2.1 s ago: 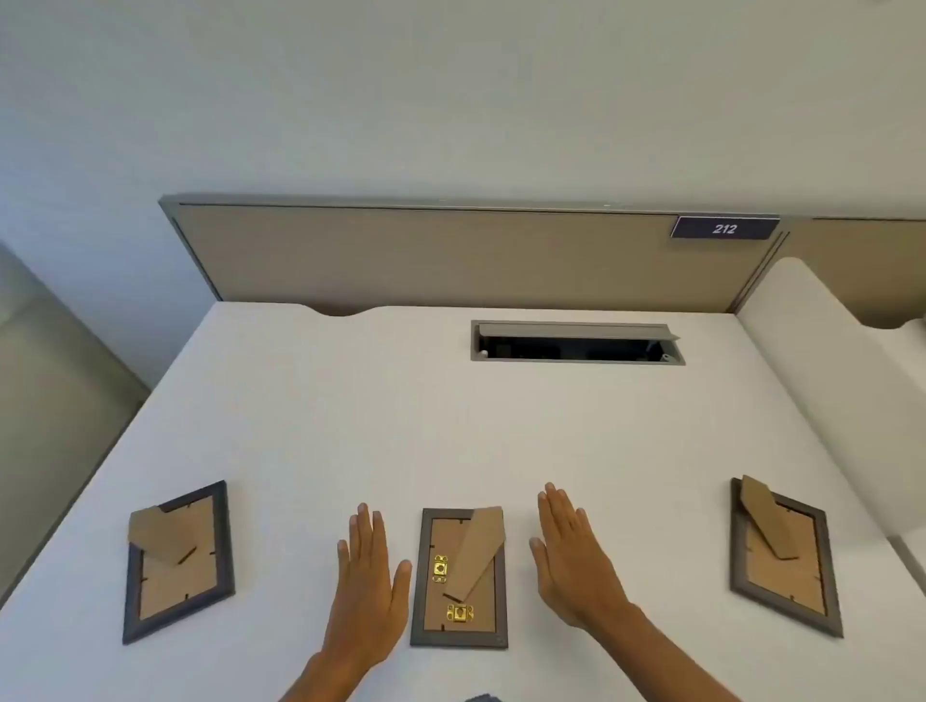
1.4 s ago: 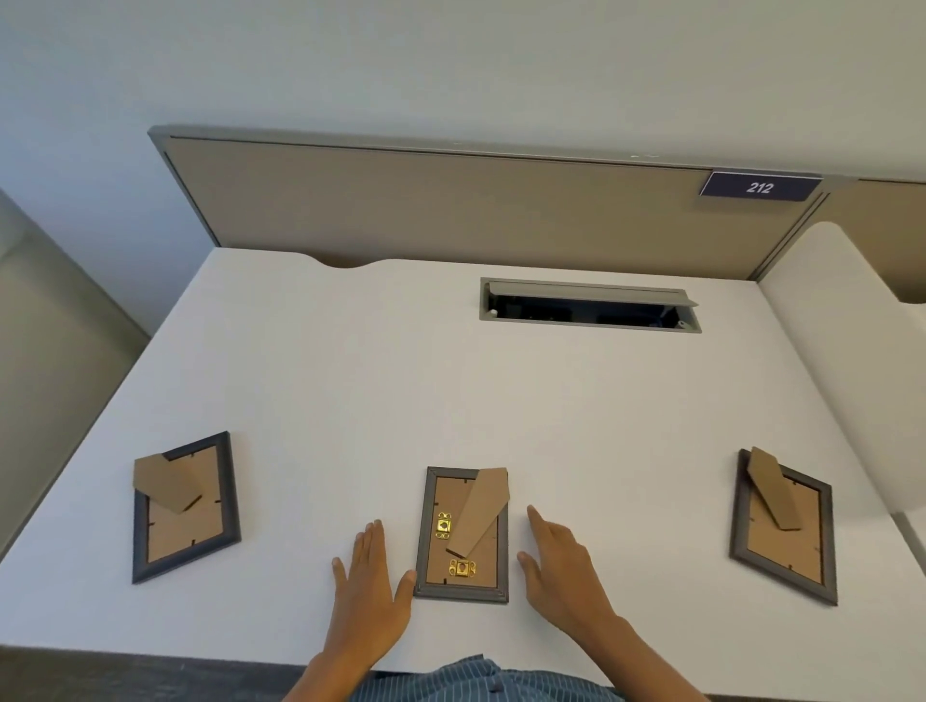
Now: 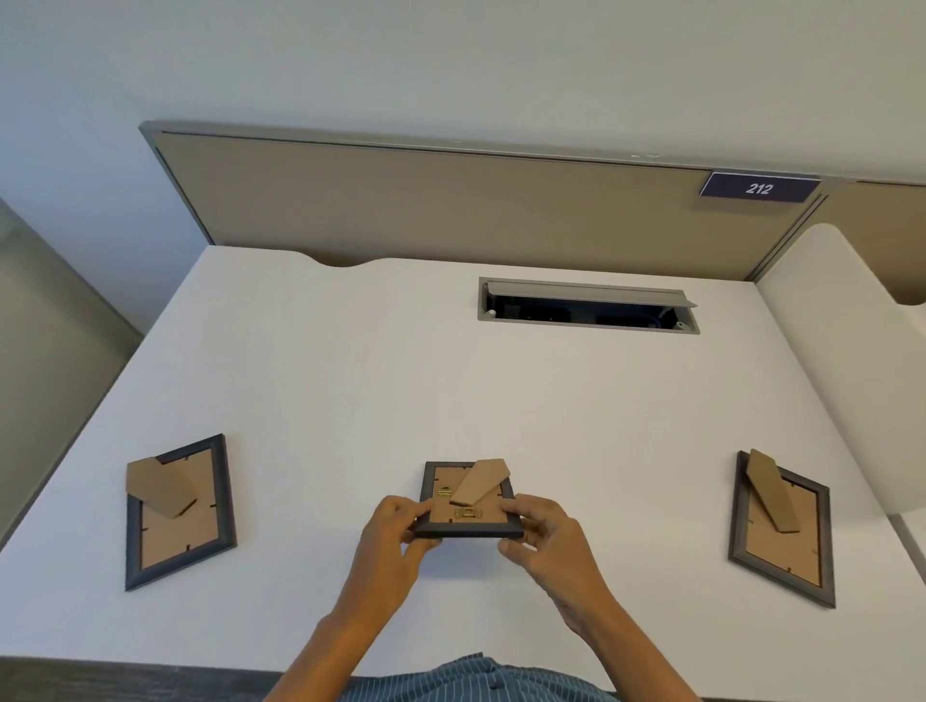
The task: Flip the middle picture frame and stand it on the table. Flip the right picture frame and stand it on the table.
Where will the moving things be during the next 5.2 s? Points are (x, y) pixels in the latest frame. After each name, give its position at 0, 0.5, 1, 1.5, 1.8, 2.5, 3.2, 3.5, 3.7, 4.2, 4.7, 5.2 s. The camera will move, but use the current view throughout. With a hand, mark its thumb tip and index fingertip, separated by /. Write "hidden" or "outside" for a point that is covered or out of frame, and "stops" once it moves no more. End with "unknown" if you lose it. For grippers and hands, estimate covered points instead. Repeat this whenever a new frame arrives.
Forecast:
black picture frame with flower print: (469, 501) (472, 504) (484, 539) (495, 532) (509, 526) (537, 479) (539, 469) stops
left hand: (436, 539)/(437, 504) (440, 437)/(441, 453) (450, 449)/(455, 471) (460, 453)/(472, 459) (476, 452)/(490, 455) (510, 425)/(518, 415) (510, 413)/(517, 412) (511, 430)/(509, 425) (503, 451)/(476, 431) (516, 533)/(519, 531) (707, 562)/(684, 498) (766, 584)/(730, 518)
right hand: (498, 548)/(497, 504) (515, 445)/(508, 454) (543, 454)/(508, 482) (571, 468)/(515, 483) (595, 463)/(530, 489) (587, 430)/(547, 460) (589, 418)/(546, 450) (587, 417)/(548, 445) (598, 420)/(555, 450) (633, 501)/(648, 482) (743, 563)/(773, 540) (787, 579)/(828, 571)

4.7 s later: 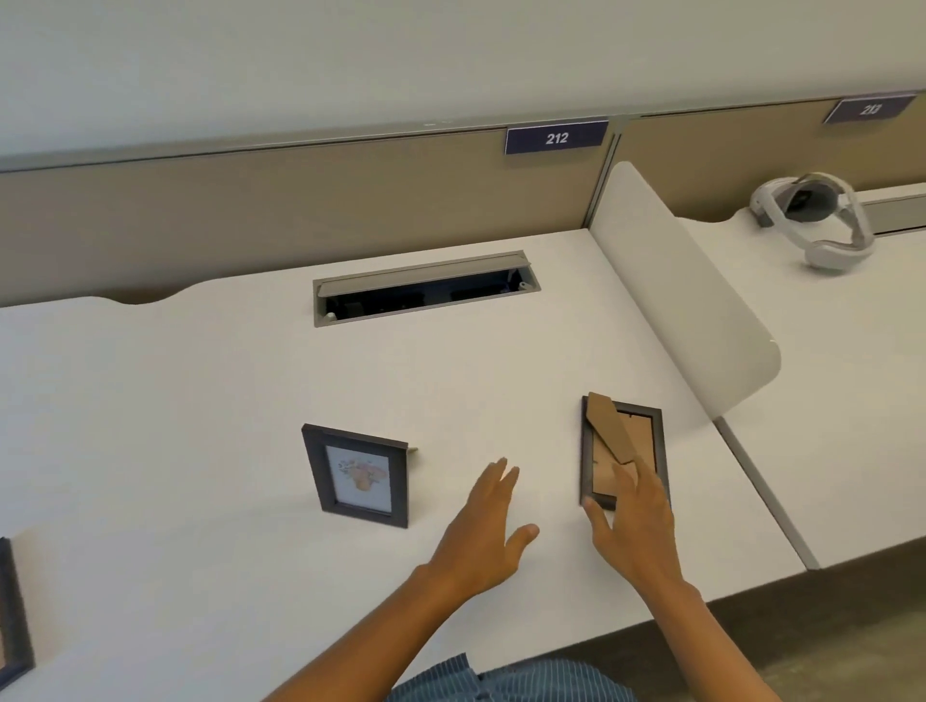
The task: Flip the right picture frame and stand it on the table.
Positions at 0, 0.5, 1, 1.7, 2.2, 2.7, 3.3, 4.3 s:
black picture frame with birthday print: (624, 453) (624, 453) (613, 454) (591, 442) (566, 494) (549, 481) (550, 449) (551, 428)
left hand: (537, 522)/(515, 463) (606, 520)/(574, 465) (602, 514)/(585, 458) (573, 434)/(565, 414) (548, 406)/(548, 406) (525, 402)/(527, 399) (529, 392)/(532, 386) (533, 389)/(534, 367)
right hand: (585, 506)/(611, 476) (628, 507)/(666, 488) (627, 513)/(652, 481) (637, 469)/(636, 458) (645, 421)/(622, 439) (638, 428)/(578, 435) (635, 402)/(572, 418) (628, 383)/(573, 391)

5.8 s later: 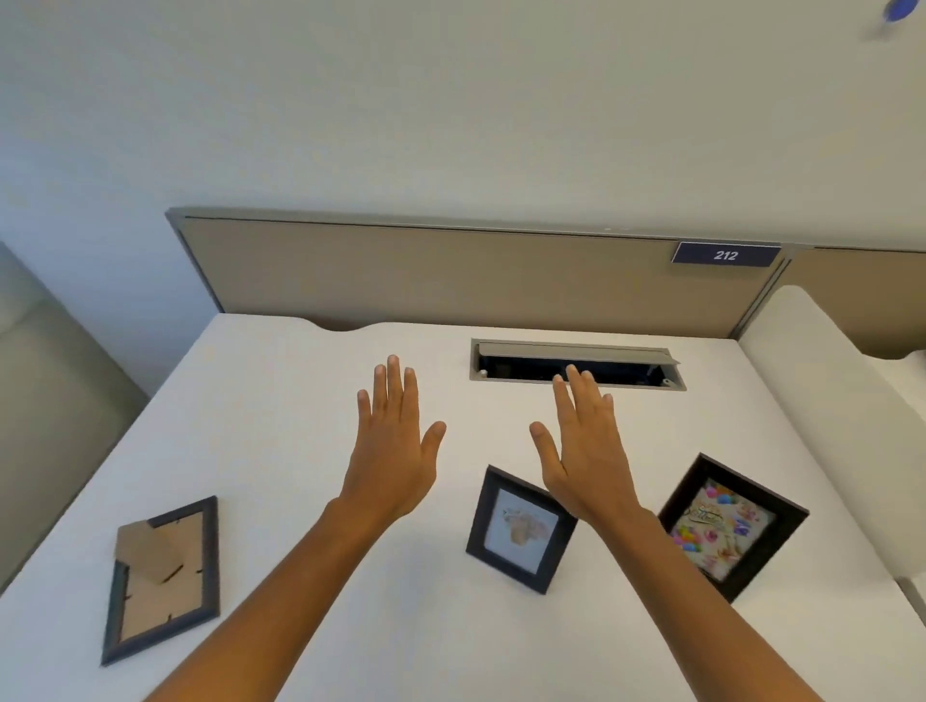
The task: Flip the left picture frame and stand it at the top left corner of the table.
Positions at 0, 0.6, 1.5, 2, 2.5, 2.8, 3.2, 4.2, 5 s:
brown picture frame with donut print: (164, 578) (164, 578) (196, 573) (188, 573) (169, 551) (184, 570) (201, 565) (204, 532) (233, 475)
left hand: (437, 422)/(406, 370) (213, 479)/(181, 439) (133, 632)/(80, 606) (132, 645)/(108, 605) (64, 564)/(55, 559) (40, 520)/(68, 533) (61, 494)/(97, 514) (85, 472)/(119, 487) (158, 454)/(171, 435)
right hand: (534, 423)/(556, 376) (302, 458)/(320, 407) (190, 601)/(217, 560) (206, 621)/(200, 563) (175, 526)/(181, 530) (178, 484)/(191, 512) (194, 458)/(185, 502) (235, 450)/(199, 490) (253, 402)/(230, 433)

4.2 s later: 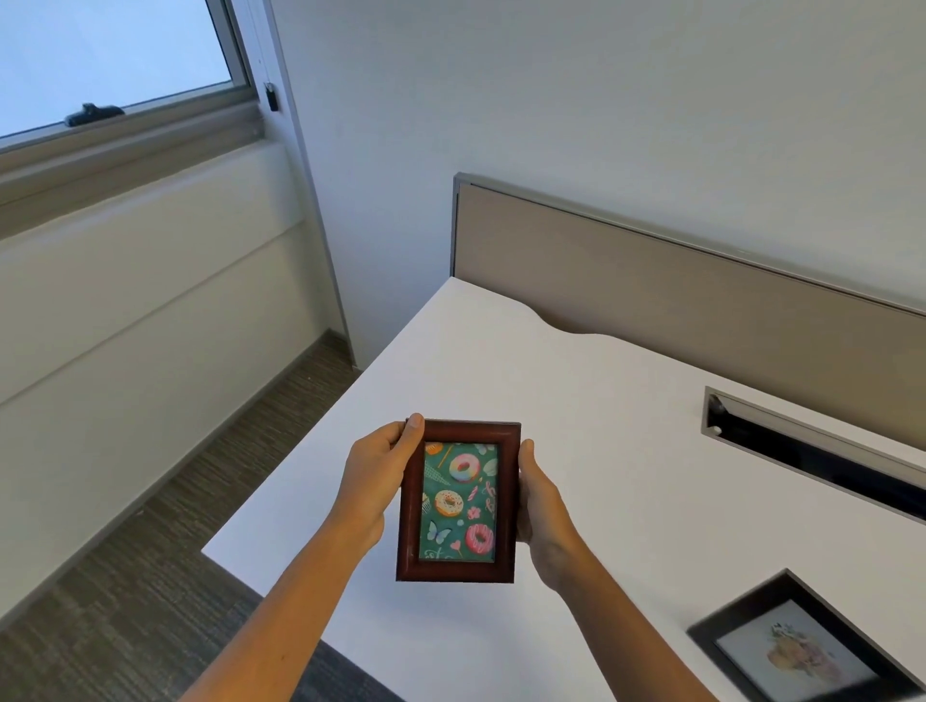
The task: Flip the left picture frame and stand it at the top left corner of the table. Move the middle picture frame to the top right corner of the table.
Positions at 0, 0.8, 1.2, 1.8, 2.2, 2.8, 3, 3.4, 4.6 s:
brown picture frame with donut print: (459, 501) (492, 448) (494, 384) (469, 286) (465, 278) stops
left hand: (416, 418)/(428, 439) (449, 416)/(466, 403) (456, 374)/(463, 363) (440, 281)/(442, 274) (438, 272)/(439, 268) (439, 279)/(419, 270) (439, 295)/(407, 274) (491, 330)/(464, 297) (793, 599)/(738, 538)
right hand: (528, 444)/(475, 464) (547, 400)/(504, 417) (536, 341)/(502, 362) (502, 252)/(481, 275) (493, 244)/(473, 269) (492, 269)/(489, 285) (497, 297)/(513, 287) (536, 324)/(555, 302) outside

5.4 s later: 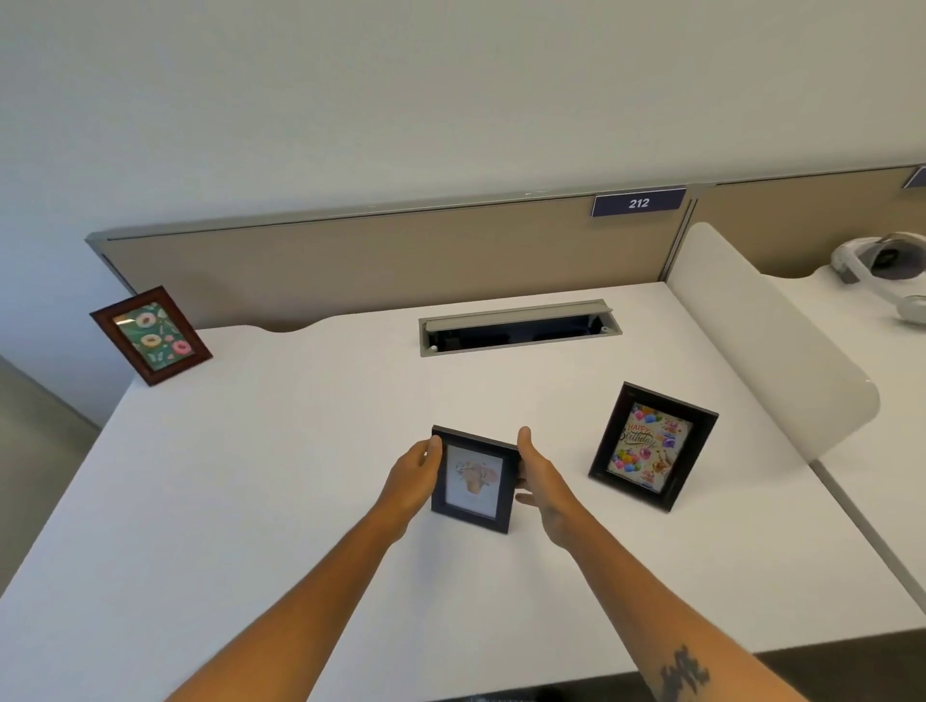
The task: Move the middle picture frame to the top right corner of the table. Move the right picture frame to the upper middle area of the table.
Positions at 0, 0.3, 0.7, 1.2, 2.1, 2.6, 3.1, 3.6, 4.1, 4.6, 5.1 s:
black picture frame with flower print: (475, 479) (473, 484) (475, 483) (513, 389) (643, 297) (659, 294) stops
left hand: (437, 436)/(444, 446) (431, 440)/(445, 461) (434, 437)/(441, 465) (472, 346)/(483, 370) (619, 252)/(620, 274) (637, 252)/(635, 273) (640, 255)/(642, 269) (638, 257)/(629, 280) (613, 356)/(618, 373) (615, 388)/(626, 410) (611, 412)/(624, 431)
right hand: (523, 428)/(493, 456) (520, 431)/(484, 462) (516, 428)/(488, 459) (547, 339)/(524, 368) (677, 249)/(660, 269) (691, 251)/(676, 267) (694, 254)/(679, 273) (703, 256)/(690, 279) (705, 351)/(686, 375) (726, 411)/(676, 441) (715, 421)/(664, 431)

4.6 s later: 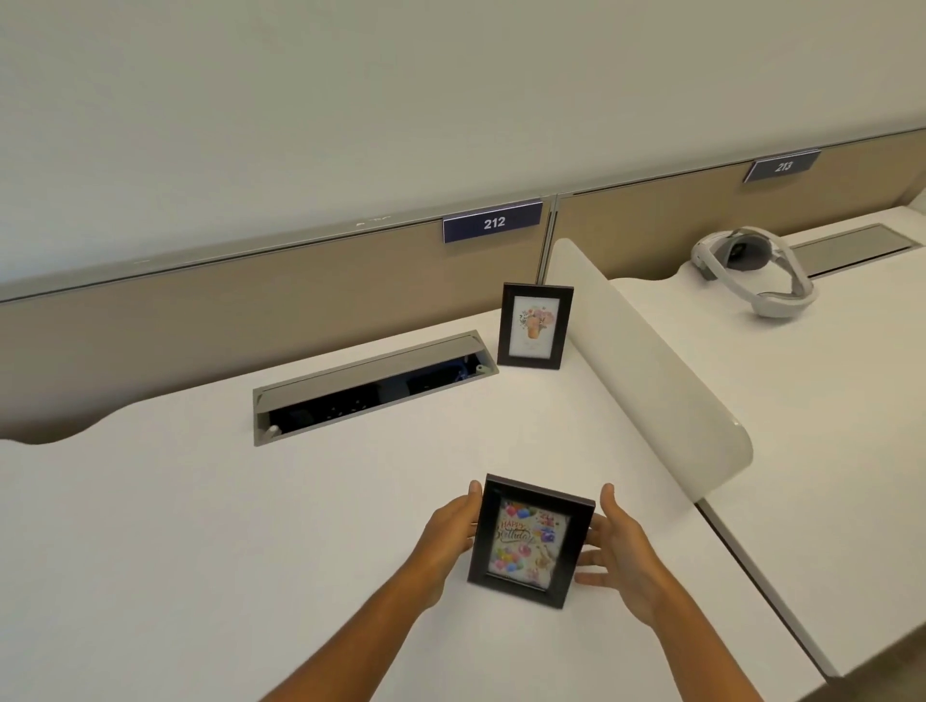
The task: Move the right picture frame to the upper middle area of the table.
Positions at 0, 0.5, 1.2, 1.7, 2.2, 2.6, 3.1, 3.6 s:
black picture frame with birthday print: (530, 541) (526, 549) (405, 581) (231, 555) (176, 450) (192, 407) (198, 400) (201, 402)
left hand: (477, 483)/(497, 500) (475, 518)/(494, 538) (329, 566)/(355, 582) (131, 556)/(161, 559) (81, 444)/(103, 451) (112, 394)/(129, 404) (119, 384)/(136, 394) (125, 388)/(141, 397)
right hand: (605, 486)/(558, 523) (593, 506)/(543, 517) (464, 518)/(417, 540) (271, 482)/(229, 515) (201, 382)/(177, 415) (214, 348)/(197, 380) stops

